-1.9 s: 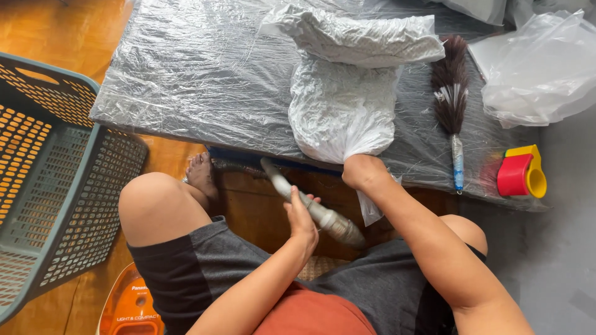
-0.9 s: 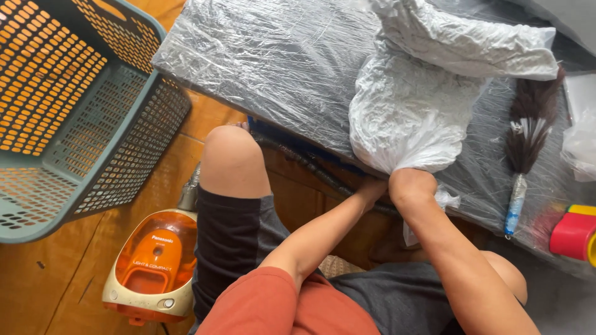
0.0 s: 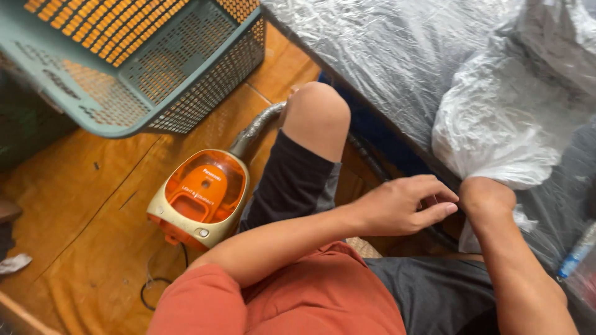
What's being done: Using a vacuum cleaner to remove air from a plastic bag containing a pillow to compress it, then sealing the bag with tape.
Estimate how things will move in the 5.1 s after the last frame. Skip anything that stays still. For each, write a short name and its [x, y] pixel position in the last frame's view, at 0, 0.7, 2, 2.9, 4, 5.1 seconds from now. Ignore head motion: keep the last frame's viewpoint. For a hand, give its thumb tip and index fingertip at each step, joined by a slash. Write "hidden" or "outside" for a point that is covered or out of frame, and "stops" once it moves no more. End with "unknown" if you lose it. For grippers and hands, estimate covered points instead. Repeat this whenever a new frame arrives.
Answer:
white pillow in clear plastic bag: [517, 107] [469, 130] [512, 105] outside [537, 81] [583, 85]
left hand: [451, 210]/[457, 203] [199, 236]/[178, 239] [487, 88]/[446, 82] outside [559, 208]/outside [552, 84]/[508, 72]
right hand: [470, 199]/[465, 203] [465, 196]/[476, 196] [451, 193]/[447, 197] [464, 170]/[466, 177] [434, 170]/[439, 158] [489, 171]/[480, 189]

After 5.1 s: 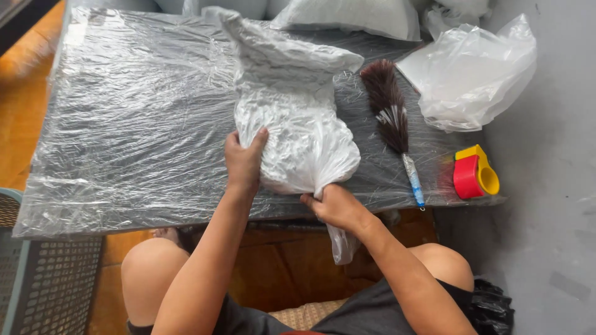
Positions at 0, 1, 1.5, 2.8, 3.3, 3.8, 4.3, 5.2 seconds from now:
white pillow in clear plastic bag: [293, 110] [307, 112] [308, 105] [307, 110] [311, 115] [301, 116] [300, 128] [301, 133]
strip of clear tape: hidden hidden outside outside outside outside [329, 207] [319, 207]
left hand: [272, 127]/[252, 131] [306, 173]/[301, 180] [322, 204]/[318, 197] [315, 205]/[316, 206] [311, 206]/[312, 213] [310, 209]/[313, 217] [310, 208]/[318, 216] [304, 199]/[313, 221]
right hand: [302, 200]/[316, 209] [322, 193]/[321, 197] [317, 199]/[325, 199] outside outside outside [344, 212]/[352, 229] [336, 213]/[343, 214]

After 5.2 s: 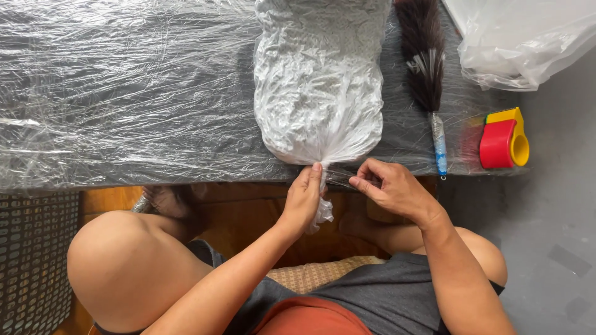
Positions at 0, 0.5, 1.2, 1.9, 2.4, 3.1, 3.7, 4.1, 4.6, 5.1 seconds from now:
white pillow in clear plastic bag: [319, 79] [316, 90] [313, 95] [309, 97] [314, 89] [313, 91] [320, 102] [319, 103] stops
strip of clear tape: [339, 177] [333, 183] [297, 198] [276, 199] [260, 198] [265, 209] [347, 207] [351, 203] [324, 199] [322, 199]
left hand: [317, 163]/[324, 187] [312, 169]/[321, 198] [312, 182]/[327, 208] [305, 184]/[323, 205] [310, 194]/[320, 206] [309, 193]/[316, 200] [335, 204]/[341, 209] [327, 204]/[333, 209] [329, 202]/[342, 211] [320, 200]/[331, 197]
right hand: [353, 181]/[361, 183] [351, 188]/[346, 184] [309, 196]/[307, 197] [318, 201]/[323, 206] [300, 205]/[309, 200] [281, 200]/[281, 198] [367, 203]/[362, 199] [350, 199]/[345, 203] [323, 201]/[322, 209] [325, 200]/[320, 206]

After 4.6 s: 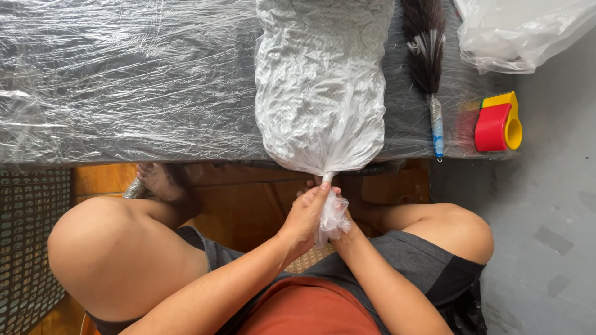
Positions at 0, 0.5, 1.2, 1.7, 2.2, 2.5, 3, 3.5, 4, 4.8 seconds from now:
white pillow in clear plastic bag: [321, 84] [319, 82] [320, 82] [332, 49] [330, 50] [325, 50] [335, 53] [336, 56] [335, 55] [336, 63]
strip of clear tape: [326, 180] [324, 180] [310, 181] hidden hidden hidden [355, 182] [352, 180] [354, 182] [354, 190]
left hand: [332, 182]/[344, 192] [323, 180]/[333, 178] [320, 187]/[321, 188] [326, 169]/[327, 168] [326, 174]/[329, 174] [333, 183]/[338, 183] [346, 186]/[346, 185] [348, 180]/[346, 189] [348, 184]/[345, 190] [350, 185]/[337, 198]
right hand: [323, 183]/[323, 191] [325, 182]/[320, 188] [329, 191]/[327, 183] [300, 180]/[297, 184] [298, 173]/[296, 179] [309, 199]/[312, 201] [372, 187]/[374, 184] [364, 184]/[386, 171] [369, 178]/[370, 180] [367, 196]/[361, 197]

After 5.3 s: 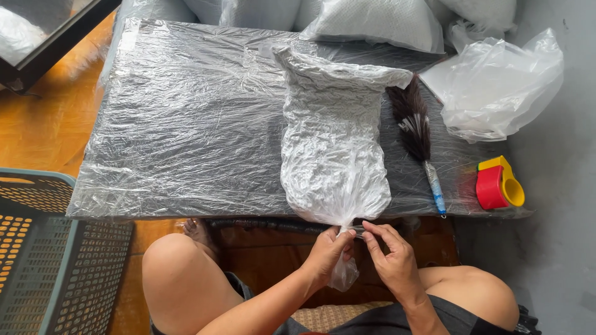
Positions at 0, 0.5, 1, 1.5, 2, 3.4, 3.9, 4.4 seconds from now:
left hand: [355, 230]/[348, 238] [358, 230]/[353, 239] [361, 233]/[355, 241] [358, 228]/[353, 236] [352, 227]/[357, 234] [353, 224]/[354, 242] [350, 221]/[347, 246] [349, 219]/[350, 244]
right hand: [365, 237]/[363, 223] [362, 230]/[364, 227] [365, 228]/[363, 227] [369, 228]/[370, 227] [367, 229]/[364, 227] [358, 232]/[354, 233] [349, 236]/[348, 231] [351, 231]/[346, 211]

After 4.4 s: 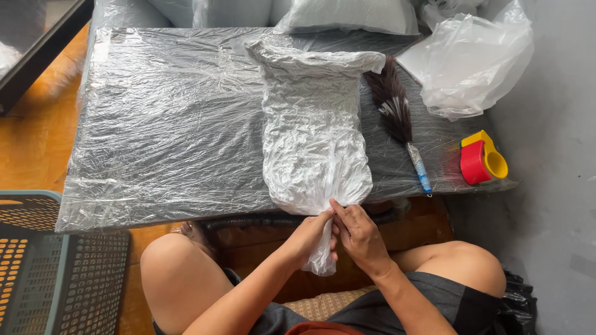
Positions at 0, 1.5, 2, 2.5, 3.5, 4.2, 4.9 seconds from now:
white pillow in clear plastic bag: [315, 130] [321, 114] [319, 111] [313, 107] [313, 100] [311, 92] [311, 88]
left hand: [335, 208]/[338, 232] [334, 200]/[358, 182] [328, 182]/[332, 152] [327, 176]/[322, 154] [329, 183]/[325, 136] [320, 148]/[307, 124] [328, 151]/[323, 105]
right hand: [338, 219]/[330, 200] [350, 181]/[350, 187] [344, 178]/[351, 162] [328, 188]/[329, 162] [322, 163]/[322, 136] [322, 140]/[316, 122] [323, 122]/[314, 114]

